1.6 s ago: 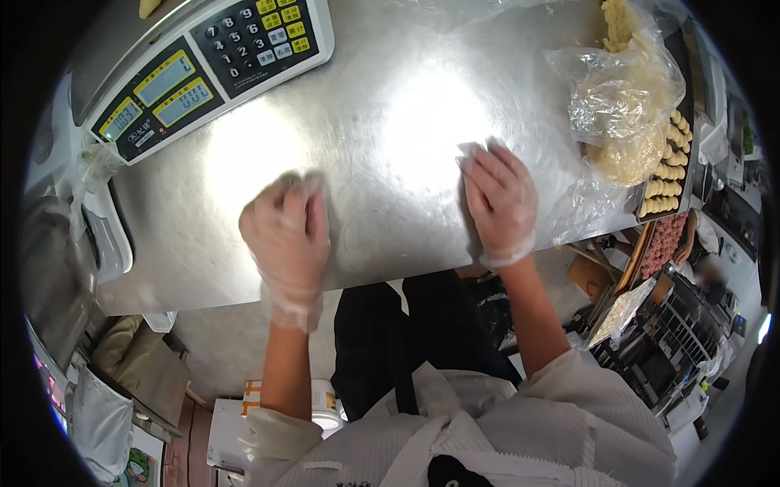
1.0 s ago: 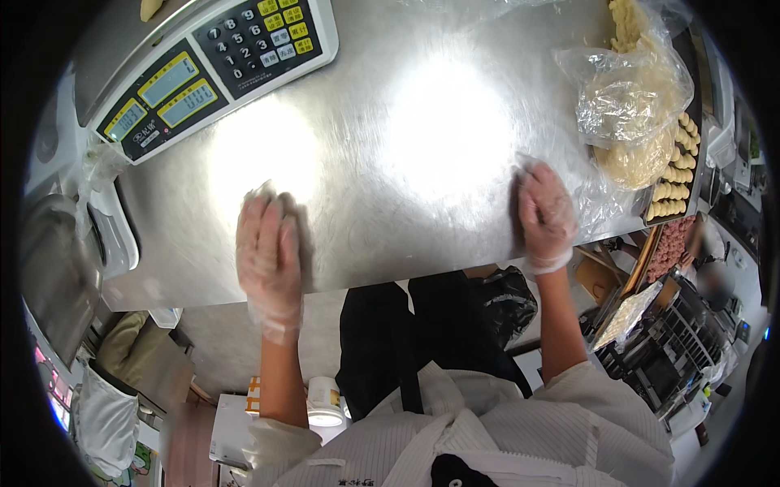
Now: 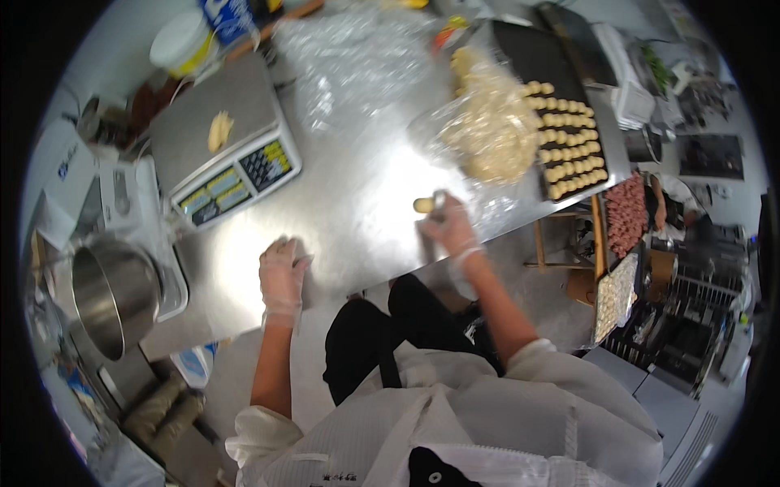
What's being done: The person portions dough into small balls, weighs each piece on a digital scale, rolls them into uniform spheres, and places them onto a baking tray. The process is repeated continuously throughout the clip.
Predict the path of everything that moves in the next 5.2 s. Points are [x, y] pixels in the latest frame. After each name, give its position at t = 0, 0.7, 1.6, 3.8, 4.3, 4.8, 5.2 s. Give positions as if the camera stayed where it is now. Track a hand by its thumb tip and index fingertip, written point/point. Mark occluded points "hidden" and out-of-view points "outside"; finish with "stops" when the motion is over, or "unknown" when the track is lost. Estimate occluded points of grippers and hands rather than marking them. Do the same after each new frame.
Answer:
small dough ball: hidden [385, 228] [567, 103] hidden hidden hidden hidden
left hand: [297, 262]/[289, 243] [366, 205]/[379, 215] [563, 115]/[558, 114] unknown
right hand: [422, 218]/[432, 196] [556, 135]/[557, 130] [572, 106]/[566, 102] unknown

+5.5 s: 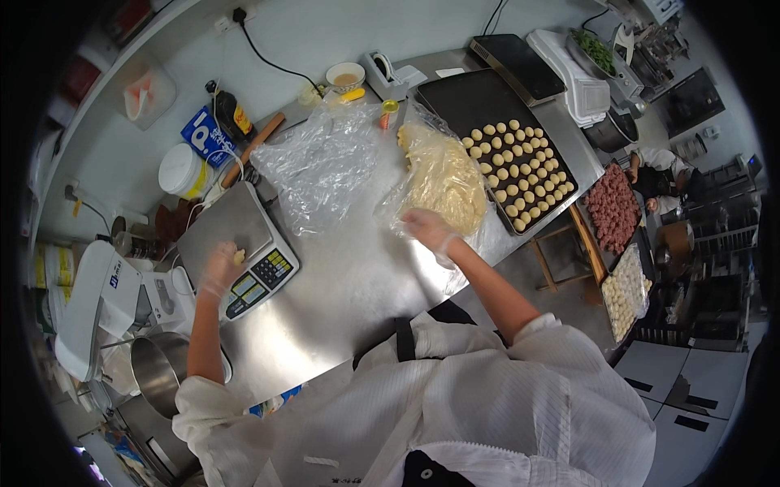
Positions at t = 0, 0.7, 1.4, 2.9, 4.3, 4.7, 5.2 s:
small piece of yellow dough: [239, 256] hidden hidden hidden hidden [327, 318] [327, 318]
small piece of yellow dough: hidden hidden [419, 214] hidden [218, 233] stops
left hand: [242, 263]/[235, 246] [366, 387]/[370, 391] [316, 325]/[318, 323] [322, 320]/[315, 314] [317, 278]/[310, 278] [409, 310]/[410, 318] [407, 275]/[400, 286]
right hand: [405, 225]/[404, 220] [379, 165]/[379, 159] [421, 208]/[407, 207] [329, 140]/[321, 135] [334, 350]/[346, 358] [358, 268]/[352, 247] [391, 157]/[393, 151]

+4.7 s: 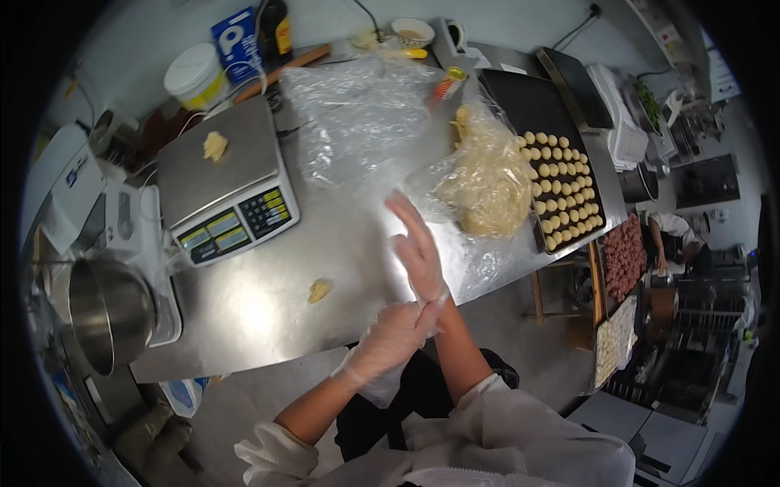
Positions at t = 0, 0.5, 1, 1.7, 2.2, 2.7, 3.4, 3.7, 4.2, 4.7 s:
small piece of yellow dough: [214, 146] [214, 146] [214, 146] [214, 146] [214, 146] [214, 146] [214, 146] [214, 146] [214, 146] [228, 132]
small piece of yellow dough: hidden hidden hidden hidden hidden [372, 180] [165, 200] [156, 192] [143, 180] [173, 195]
left hand: [439, 307]/[432, 316] [443, 264]/[428, 274] [261, 320]/[261, 333] [262, 316]/[259, 324] [268, 315]/[265, 321] [265, 317]/[261, 322] [280, 312]/[278, 312] [279, 315]/[277, 320] [282, 317]/[280, 314] [278, 316]/[274, 317]
right hand: [393, 235]/[389, 207] [442, 130]/[446, 126] [439, 113]/[436, 105] [455, 101]/[452, 107] [475, 142]/[477, 134] [381, 138]/[368, 155] [154, 224]/[157, 226] [171, 191]/[168, 181] [136, 193]/[137, 183] [236, 138]/[229, 123]

